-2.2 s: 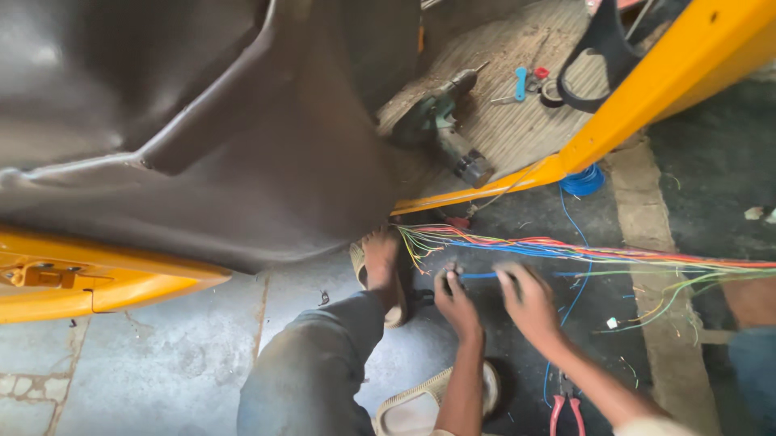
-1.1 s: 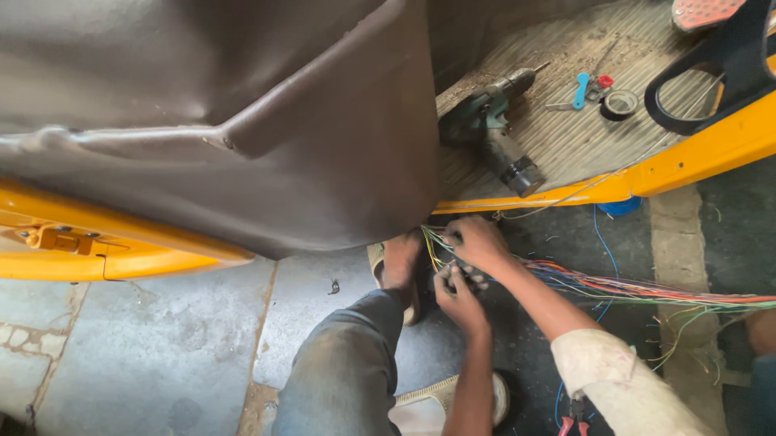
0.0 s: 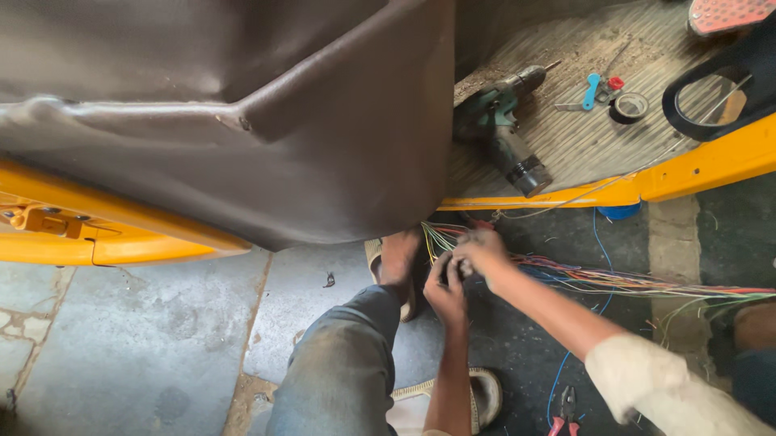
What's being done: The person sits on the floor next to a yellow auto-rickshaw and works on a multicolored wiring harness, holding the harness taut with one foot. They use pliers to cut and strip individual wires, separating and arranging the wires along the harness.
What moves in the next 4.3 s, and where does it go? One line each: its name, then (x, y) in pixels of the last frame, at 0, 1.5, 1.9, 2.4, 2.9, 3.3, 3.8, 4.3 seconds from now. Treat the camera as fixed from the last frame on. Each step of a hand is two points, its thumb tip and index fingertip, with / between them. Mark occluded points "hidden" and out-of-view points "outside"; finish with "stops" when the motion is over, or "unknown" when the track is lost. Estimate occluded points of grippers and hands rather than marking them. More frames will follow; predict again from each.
red-handled pliers: (565, 415) (565, 415) (565, 415) (565, 415) (561, 427) (567, 333) (503, 267) (506, 286)
multicolored wiring harness: (600, 281) (603, 279) (611, 281) (614, 282) (608, 283) (606, 290) (615, 288) (613, 285)
left hand: (451, 263)/(449, 252) (454, 265)/(453, 254) (454, 265)/(451, 254) (456, 257)/(456, 249) (467, 259)/(468, 254) stops
right hand: (457, 255)/(457, 237) (468, 265)/(469, 256) (465, 263)/(468, 254) (468, 243)/(467, 254) outside (557, 350)/(564, 333) (520, 291)/(518, 263) (500, 294)/(503, 299)

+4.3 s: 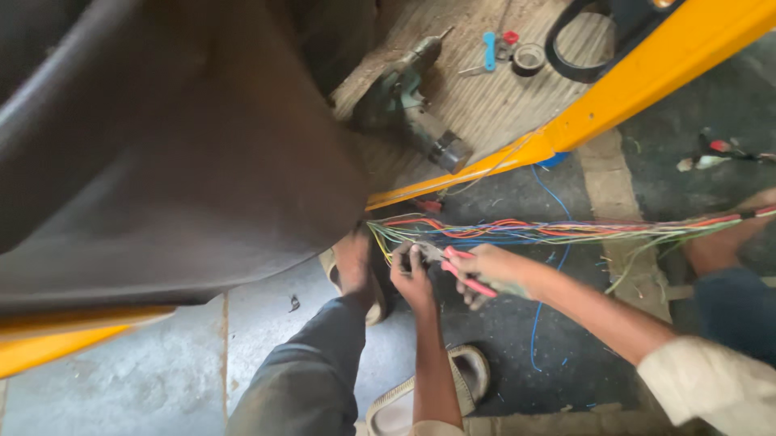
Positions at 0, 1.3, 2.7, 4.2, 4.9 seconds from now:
red-handled pliers: (456, 264) (582, 316) (616, 337) (593, 352) (576, 379)
multicolored wiring harness: (558, 231) (547, 235) (613, 235) stops
loose blue wire from a coil: (561, 262) (561, 262) (643, 273) (621, 267) (591, 259)
left hand: (415, 247)/(415, 242) (411, 240)/(420, 245) (572, 322)/(571, 311) (560, 321)/(552, 333) (534, 306)/(539, 309)
right hand: (455, 272)/(461, 274) (578, 302)/(569, 330) (615, 357)/(619, 331) (589, 352)/(582, 364) (591, 320)/(602, 321)

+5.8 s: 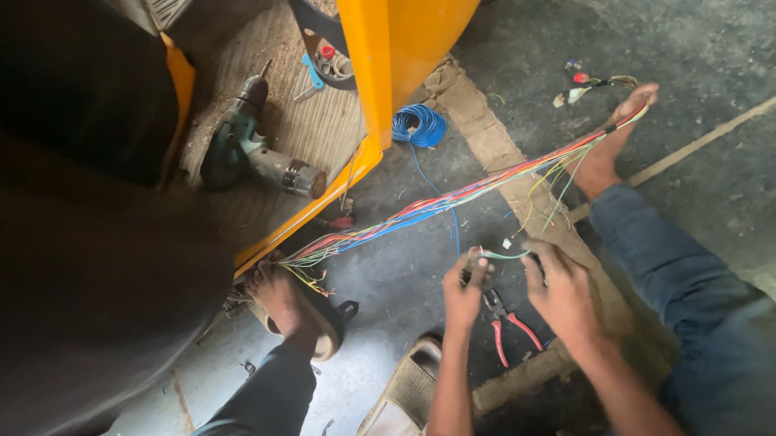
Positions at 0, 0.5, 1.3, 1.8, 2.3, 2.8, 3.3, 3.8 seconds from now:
loose blue wire from a coil: (456, 222) (459, 230) (456, 233) (461, 239) (467, 239) stops
light green wire: (546, 224) (544, 221) (555, 227) (564, 236) stops
left hand: (483, 261)/(482, 250) (507, 280)/(507, 277) (527, 299)/(527, 297) (534, 309)/(546, 302) (548, 315)/(556, 306) (539, 309)/(548, 301) stops
right hand: (529, 259)/(528, 243) (523, 295)/(517, 283) (546, 312)/(540, 301) (555, 308)/(560, 296) (573, 341)/(575, 319) (563, 333)/(568, 321) (571, 329)/(575, 323) (550, 308)/(544, 313)

